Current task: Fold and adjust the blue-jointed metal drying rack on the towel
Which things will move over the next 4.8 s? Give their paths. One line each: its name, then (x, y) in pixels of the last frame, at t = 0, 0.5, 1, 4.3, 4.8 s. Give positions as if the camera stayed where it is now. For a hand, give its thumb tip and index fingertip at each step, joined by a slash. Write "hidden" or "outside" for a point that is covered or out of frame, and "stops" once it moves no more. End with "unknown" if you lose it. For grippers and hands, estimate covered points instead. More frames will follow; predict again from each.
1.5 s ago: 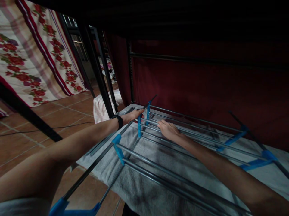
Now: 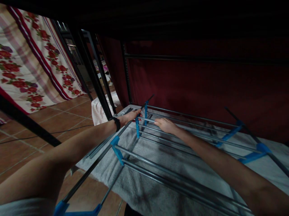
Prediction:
metal rack with blue joints: (175, 150) (180, 152) (178, 154) (185, 149) (192, 152)
left hand: (142, 110)/(142, 116) (142, 110)/(142, 116) (141, 109)/(141, 113) (140, 119)/(139, 124) (139, 125)/(139, 129)
right hand: (154, 122)/(155, 125) (160, 126)/(162, 125) (162, 125)/(163, 125) unknown

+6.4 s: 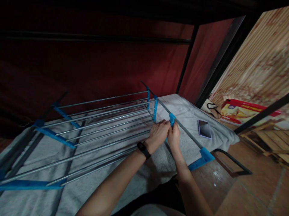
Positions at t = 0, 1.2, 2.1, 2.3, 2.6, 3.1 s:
metal rack with blue joints: (122, 135) (123, 134) (115, 137) (115, 136) (113, 136) (113, 138)
left hand: (167, 126)/(168, 126) (167, 125)/(168, 125) (161, 129)/(158, 129) (163, 130)/(159, 129) (162, 130)/(160, 131) (154, 132)/(154, 131)
right hand: (169, 126)/(168, 124) (169, 125)/(168, 125) (169, 126)/(173, 130) (169, 126)/(172, 129) (169, 126)/(171, 129) (168, 125)/(169, 128)

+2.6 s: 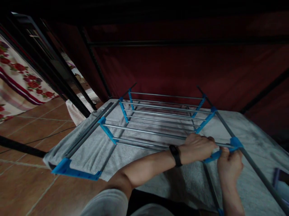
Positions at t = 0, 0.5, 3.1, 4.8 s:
left hand: (214, 148)/(210, 147) (203, 144)/(202, 143) (149, 154)/(153, 144) (117, 138)/(116, 139)
right hand: (223, 147)/(224, 152) (224, 146)/(221, 149) (195, 170)/(204, 162) (208, 156)/(210, 153)

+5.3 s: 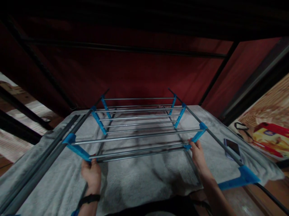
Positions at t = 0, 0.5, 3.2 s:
metal rack with blue joints: (140, 132) (142, 130) (148, 130)
left hand: (95, 158)/(94, 158) (98, 153)/(97, 153) (38, 194)/(39, 187)
right hand: (190, 142)/(191, 140) (192, 139)/(192, 138) (160, 167)/(159, 157)

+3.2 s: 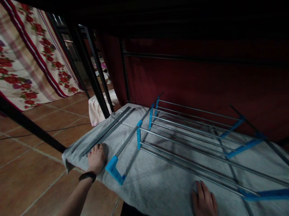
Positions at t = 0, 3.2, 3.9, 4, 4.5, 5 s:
thin metal rod: (111, 130) (196, 192) (201, 179) (199, 177) (200, 177) (202, 174)
right hand: (194, 195)/(193, 182) (236, 213)/(229, 210) (248, 210)/(244, 206) (246, 208)/(242, 203) (246, 205)/(240, 200) (247, 198)/(241, 193)

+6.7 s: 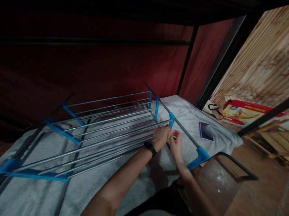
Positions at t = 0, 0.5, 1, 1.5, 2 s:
thin metal rod: (123, 146) (115, 144) (119, 144) (119, 145) (116, 144)
left hand: (174, 131)/(168, 131) (171, 130)/(168, 131) stops

